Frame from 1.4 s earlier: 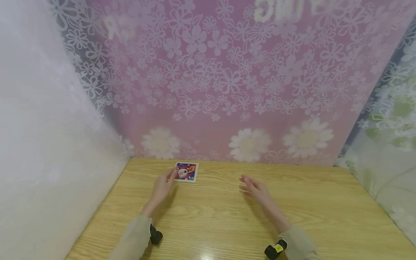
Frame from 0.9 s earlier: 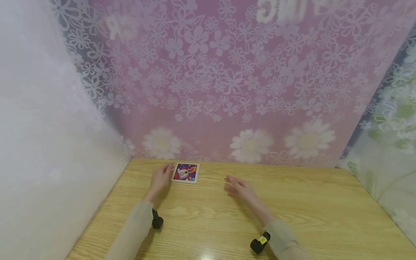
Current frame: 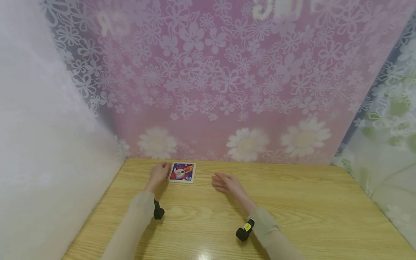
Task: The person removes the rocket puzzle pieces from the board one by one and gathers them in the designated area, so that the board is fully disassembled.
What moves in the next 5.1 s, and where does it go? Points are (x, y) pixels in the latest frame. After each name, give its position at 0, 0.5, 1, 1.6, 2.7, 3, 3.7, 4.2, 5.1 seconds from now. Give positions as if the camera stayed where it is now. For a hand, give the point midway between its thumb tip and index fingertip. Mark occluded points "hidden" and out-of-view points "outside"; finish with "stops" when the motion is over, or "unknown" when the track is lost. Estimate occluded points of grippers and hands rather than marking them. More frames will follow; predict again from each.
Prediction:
square wooden puzzle board: (182, 173) (185, 174) (190, 176) (195, 177) (200, 179) (201, 181) (204, 183) (207, 185) (215, 188)
left hand: (174, 163) (178, 164) (183, 166) (186, 169) (191, 172) (192, 172) (194, 174) (198, 176) (205, 179)
right hand: (222, 173) (218, 172) (216, 172) (217, 172) (222, 174) (224, 175) (227, 176) (230, 178) (238, 180)

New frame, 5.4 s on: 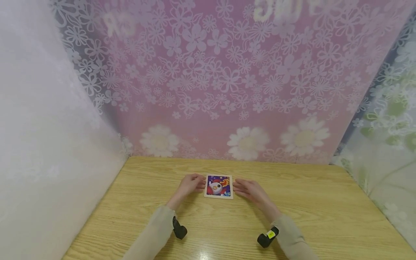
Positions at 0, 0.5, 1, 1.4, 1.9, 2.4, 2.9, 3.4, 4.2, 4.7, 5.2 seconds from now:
square wooden puzzle board: (219, 186) (222, 188) (226, 190) (229, 192) (231, 194) (232, 195) (232, 198) (231, 201) (232, 206) (233, 208) (233, 210)
left hand: (208, 177) (211, 179) (214, 181) (216, 182) (218, 184) (219, 186) (219, 188) (218, 191) (218, 195) (218, 197) (218, 199)
right hand: (242, 179) (245, 181) (249, 183) (252, 184) (255, 186) (256, 188) (256, 191) (256, 193) (257, 197) (257, 200) (258, 202)

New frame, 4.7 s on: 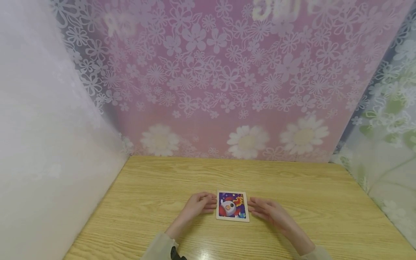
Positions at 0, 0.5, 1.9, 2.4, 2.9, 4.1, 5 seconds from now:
left hand: (218, 196) (219, 198) (238, 214) (242, 220) (242, 221) unknown
right hand: (257, 198) (258, 200) (255, 183) (241, 182) (228, 187) (226, 192) (226, 193)

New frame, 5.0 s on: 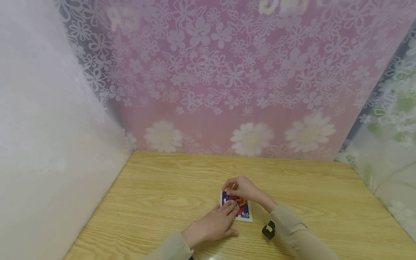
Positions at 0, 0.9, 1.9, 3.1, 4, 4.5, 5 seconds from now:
purple corner puzzle piece: (227, 194) (236, 186) (259, 185) (268, 183) stops
right hand: (229, 191) (239, 181) (263, 180) (271, 181) (271, 177) (264, 177) (249, 181)

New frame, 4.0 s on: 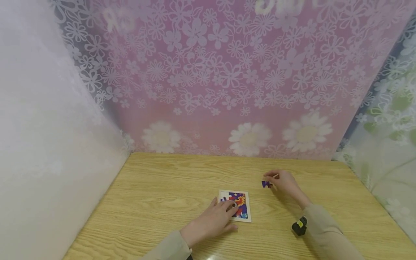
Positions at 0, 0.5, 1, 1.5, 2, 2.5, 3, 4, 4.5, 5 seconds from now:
purple and red puzzle piece: (233, 196) (233, 196) (233, 196) (233, 196) (233, 196) (233, 197) (235, 195) (232, 196) (232, 196) (238, 187)
right hand: (269, 177) (262, 177) (247, 181) (239, 187) (238, 195) (237, 198) (236, 196) (236, 192) (236, 191) (243, 183)

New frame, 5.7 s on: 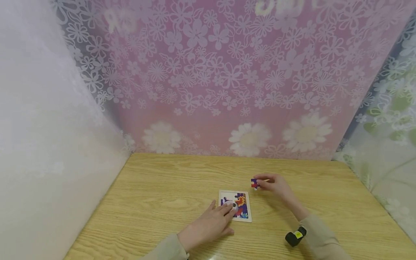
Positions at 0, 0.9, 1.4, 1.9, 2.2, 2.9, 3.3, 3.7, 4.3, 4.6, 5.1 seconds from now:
purple and red puzzle piece: (255, 183) (280, 181) (284, 184) stops
right hand: (260, 178) (283, 178) (287, 181) (288, 183) (288, 183) (286, 177) (277, 180) (265, 185) (250, 191) (246, 193) (242, 199)

